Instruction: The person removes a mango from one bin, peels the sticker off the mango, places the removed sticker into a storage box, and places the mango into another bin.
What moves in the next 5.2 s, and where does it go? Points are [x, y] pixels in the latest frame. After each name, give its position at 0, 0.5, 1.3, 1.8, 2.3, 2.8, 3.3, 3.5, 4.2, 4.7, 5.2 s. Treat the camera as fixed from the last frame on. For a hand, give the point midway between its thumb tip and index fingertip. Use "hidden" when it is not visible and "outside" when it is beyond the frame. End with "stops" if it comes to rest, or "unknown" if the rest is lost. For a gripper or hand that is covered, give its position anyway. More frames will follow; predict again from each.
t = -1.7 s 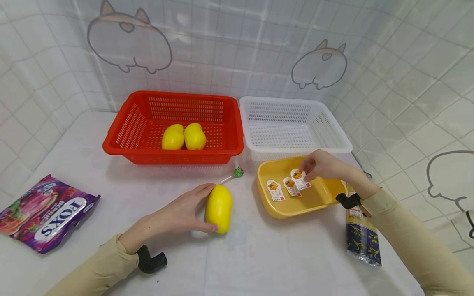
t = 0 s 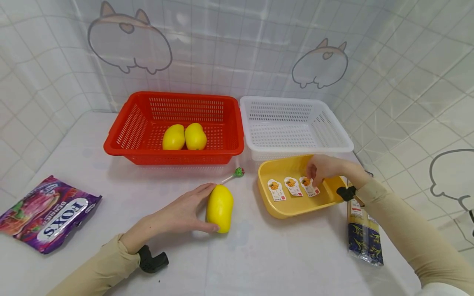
right hand: [306, 184] [305, 184] [305, 182] [305, 181] [305, 179] [305, 179] [303, 177] [301, 177] [278, 177] [252, 182] [227, 193]

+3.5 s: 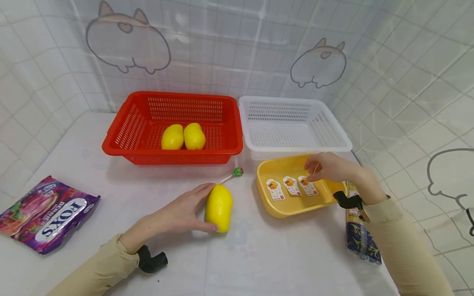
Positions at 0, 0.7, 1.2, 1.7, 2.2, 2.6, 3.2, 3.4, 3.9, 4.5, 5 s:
right hand: [300, 176] [277, 176] [251, 182] [226, 193] [219, 195] [213, 200] stops

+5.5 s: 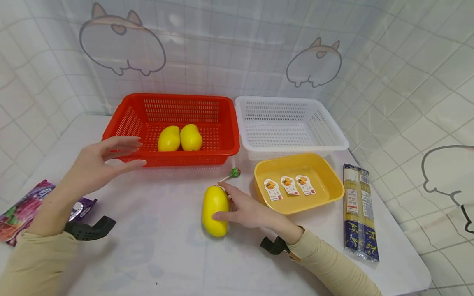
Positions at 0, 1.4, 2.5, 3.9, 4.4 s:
yellow mango: [215, 211] [213, 213] [216, 208] [216, 191] [213, 177]
left hand: [131, 153] [101, 140] unknown
right hand: [208, 200] [203, 205] [206, 199] [204, 181] [201, 166]

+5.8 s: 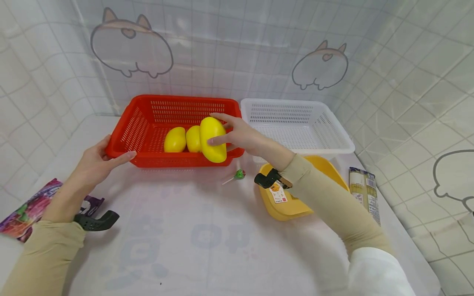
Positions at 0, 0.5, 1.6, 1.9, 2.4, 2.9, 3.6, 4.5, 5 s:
yellow mango: [213, 140] [213, 132] [214, 123] [212, 121] [210, 120] [212, 124] [215, 129] [212, 136] [209, 137]
right hand: [201, 128] [202, 119] [204, 113] [202, 112] [200, 112] [203, 114] [204, 120] [201, 129] [199, 130]

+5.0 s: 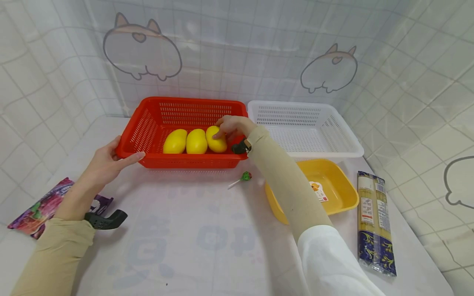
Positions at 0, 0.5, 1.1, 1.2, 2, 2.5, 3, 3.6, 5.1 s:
right hand: [206, 132] [204, 133] [204, 134] [204, 134] [204, 130] [205, 124] [203, 121] [203, 124] [214, 135]

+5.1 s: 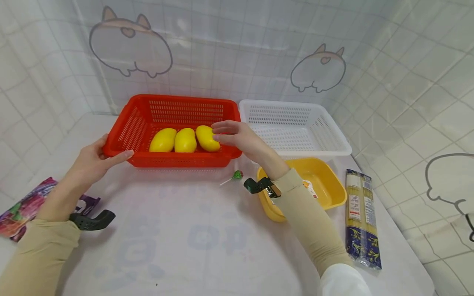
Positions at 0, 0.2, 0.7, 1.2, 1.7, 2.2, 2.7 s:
right hand: [205, 132] [207, 134] [226, 142] [250, 149] [259, 153] [258, 161] [257, 165]

